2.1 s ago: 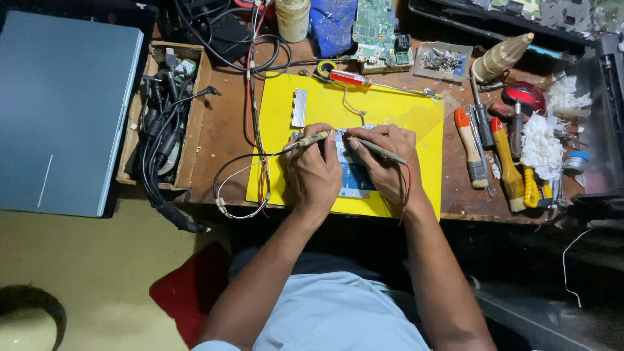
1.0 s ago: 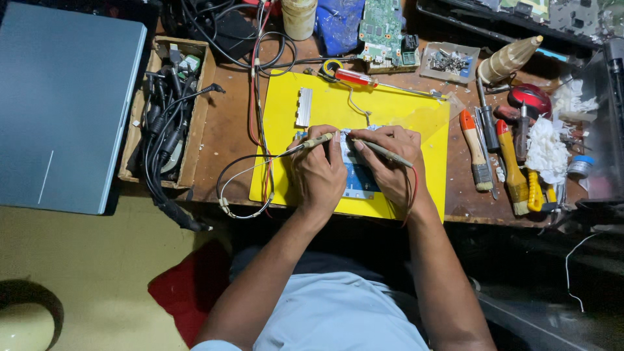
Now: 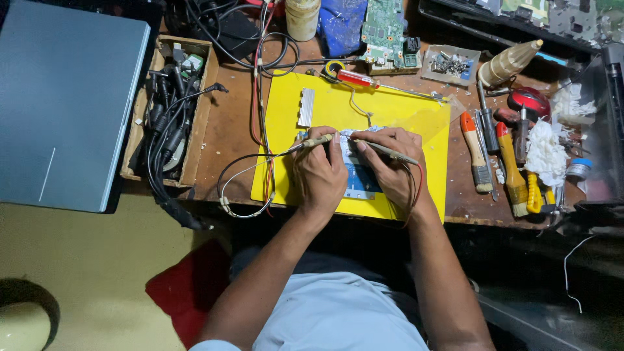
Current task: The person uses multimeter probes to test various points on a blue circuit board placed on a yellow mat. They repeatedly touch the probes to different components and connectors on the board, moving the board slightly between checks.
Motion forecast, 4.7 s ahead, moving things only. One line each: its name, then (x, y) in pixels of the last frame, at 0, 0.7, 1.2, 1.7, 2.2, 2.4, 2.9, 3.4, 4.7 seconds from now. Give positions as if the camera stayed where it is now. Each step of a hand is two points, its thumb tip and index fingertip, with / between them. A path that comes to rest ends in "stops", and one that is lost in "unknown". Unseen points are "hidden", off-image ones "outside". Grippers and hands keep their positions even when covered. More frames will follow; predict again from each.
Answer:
multimeter probe with black lead: (314, 142) (318, 143) (316, 143) (260, 150) (253, 151) (253, 151) (254, 152) (251, 148) (276, 140)
multimeter probe with red tip: (386, 150) (394, 147) (396, 131) (451, 182) (457, 171) (445, 174) (428, 184) (372, 196) (429, 197)
clear plastic film: (432, 122) (432, 122) (432, 122) (432, 122) (432, 122) (421, 126) (392, 131) (355, 141) hidden
left hand: (333, 134)/(334, 133) (338, 135)/(340, 132) (340, 136)/(340, 133) (288, 136)/(288, 129) (280, 141)/(280, 135) (280, 141)/(282, 136) (281, 140)/(283, 135) (278, 136)/(282, 129) (316, 150)/(301, 154)
right hand: (363, 144)/(356, 132) (365, 139)/(358, 130) (365, 128)/(362, 128) (450, 156)/(450, 136) (438, 149)/(454, 135) (421, 152)/(443, 138) (395, 164)/(421, 144) (335, 204)/(353, 169) (404, 171)/(410, 184)

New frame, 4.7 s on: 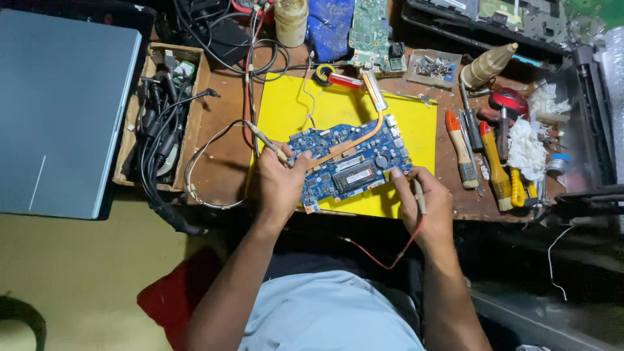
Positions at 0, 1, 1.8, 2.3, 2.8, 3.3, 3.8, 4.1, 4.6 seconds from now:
multimeter probe with black lead: (269, 144) (262, 143) (278, 133) (270, 151) (279, 157) (288, 170) (294, 183) stops
multimeter probe with red tip: (419, 196) (424, 173) (417, 165) (414, 163) (438, 183) (379, 203) (368, 210) stops
left hand: (309, 154)/(294, 158) (271, 142)/(289, 134) (291, 128)/(311, 138) (289, 146)/(301, 147) (310, 157)/(307, 152) (318, 174)/(316, 167) (319, 183)/(323, 176) stops
right hand: (394, 171)/(400, 184) (402, 156)/(412, 143) (396, 150)/(411, 142) (389, 150)/(407, 138) (433, 158)/(443, 134) (351, 196)/(355, 185) (342, 197)/(344, 193) stops

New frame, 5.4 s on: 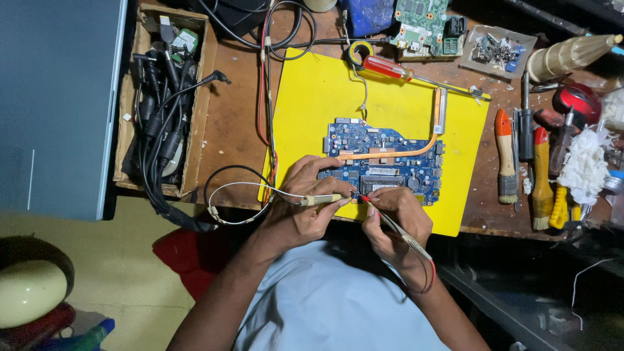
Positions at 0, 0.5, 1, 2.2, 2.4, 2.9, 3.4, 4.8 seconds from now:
multimeter probe with black lead: (322, 199) (322, 197) (315, 184) (316, 185) (318, 187) (316, 186) (331, 191) (328, 191)
multimeter probe with red tip: (398, 228) (397, 229) (389, 227) (385, 227) (384, 227) (405, 229) (406, 227) (416, 226)
left hand: (345, 196)/(350, 194) (347, 196)/(352, 194) (346, 188)/(347, 183) (346, 187)/(348, 183) (348, 188)/(350, 183) (350, 188)/(349, 183) (360, 192)/(359, 186) (362, 191)/(361, 188)
right hand: (369, 204)/(372, 204) (369, 203)/(370, 205) (367, 202)/(370, 202) (368, 200)/(370, 203) (366, 200)/(370, 202) (383, 202)/(383, 203) (382, 201)/(383, 202) (393, 196)/(394, 200)

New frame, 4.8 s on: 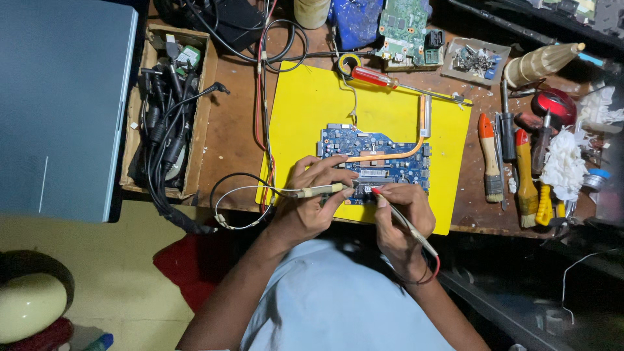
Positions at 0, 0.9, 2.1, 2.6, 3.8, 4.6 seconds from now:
multimeter probe with black lead: (321, 190) (329, 197) (334, 218) (347, 230) (353, 229) (354, 229)
multimeter probe with red tip: (405, 221) (398, 222) (424, 204) (411, 177) (407, 169) (404, 169)
left hand: (353, 190)/(352, 186) (353, 193)/(357, 189) (354, 200)/(356, 199) (358, 210)/(362, 206) (363, 206)/(363, 205) (362, 206)/(362, 206)
right hand: (382, 194)/(383, 197) (375, 196)/(376, 199) (390, 188)/(393, 190) (376, 177)/(377, 175) (375, 176)/(374, 175) (371, 177)/(371, 174)

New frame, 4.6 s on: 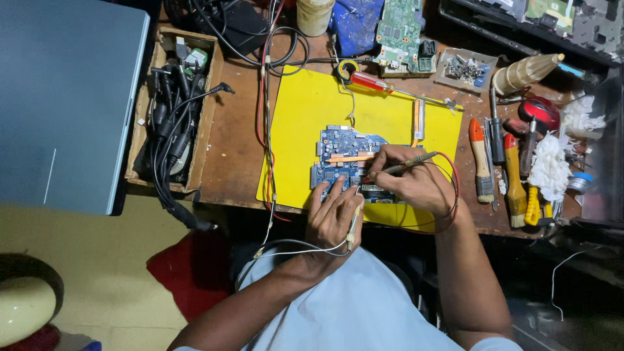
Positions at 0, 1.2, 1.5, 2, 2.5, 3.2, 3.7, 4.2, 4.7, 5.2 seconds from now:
multimeter probe with black lead: (354, 223) (386, 203) (389, 206) (390, 204) (388, 208) (390, 208) (390, 207) (385, 197) (387, 153) (391, 152)
multimeter probe with red tip: (402, 167) (462, 220) (461, 219) (461, 219) (454, 216) (453, 218) (451, 218) (454, 210) (443, 202) (441, 203)
left hand: (362, 201)/(362, 201) (406, 203)/(414, 196) (406, 203)/(414, 199) (406, 200)/(412, 198) (406, 200)/(412, 198) (407, 199)/(413, 197) (408, 199)/(412, 196) (403, 193)/(411, 184) (408, 165)/(409, 159) (407, 166)/(410, 162)
right hand: (371, 175)/(371, 172) (432, 198)/(433, 199) (432, 197)/(432, 198) (431, 197)/(431, 197) (428, 195)/(429, 193) (428, 195)/(427, 195) (428, 195)/(425, 195) (437, 188)/(435, 183) (422, 183)/(424, 173) (419, 183)/(421, 173)

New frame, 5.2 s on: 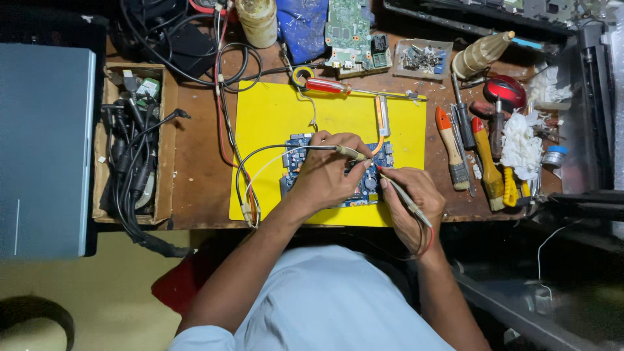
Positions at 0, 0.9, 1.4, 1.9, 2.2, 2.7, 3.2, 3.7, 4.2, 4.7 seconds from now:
multimeter probe with black lead: (349, 152) (236, 163) (232, 179) (252, 218) (253, 217) (261, 216) (254, 219) (266, 239) (271, 239) (266, 240)
multimeter probe with red tip: (405, 197) (410, 196) (408, 195) (344, 212) (320, 203) (317, 206) (324, 213) (320, 219) stops
left hand: (367, 165)/(370, 160) (273, 155)/(273, 148) (260, 172)/(261, 169) (271, 200)/(268, 195) (271, 194)/(269, 190) (276, 193)/(273, 190) (273, 201)/(272, 198) (282, 213)/(281, 211) stops
right hand: (382, 180)/(382, 170) (390, 179)/(391, 170) (387, 179)/(389, 169) (317, 196)/(316, 188) (294, 191)/(294, 184) (291, 192)/(289, 186) (296, 199)/(296, 197) (291, 208)/(293, 205) stops

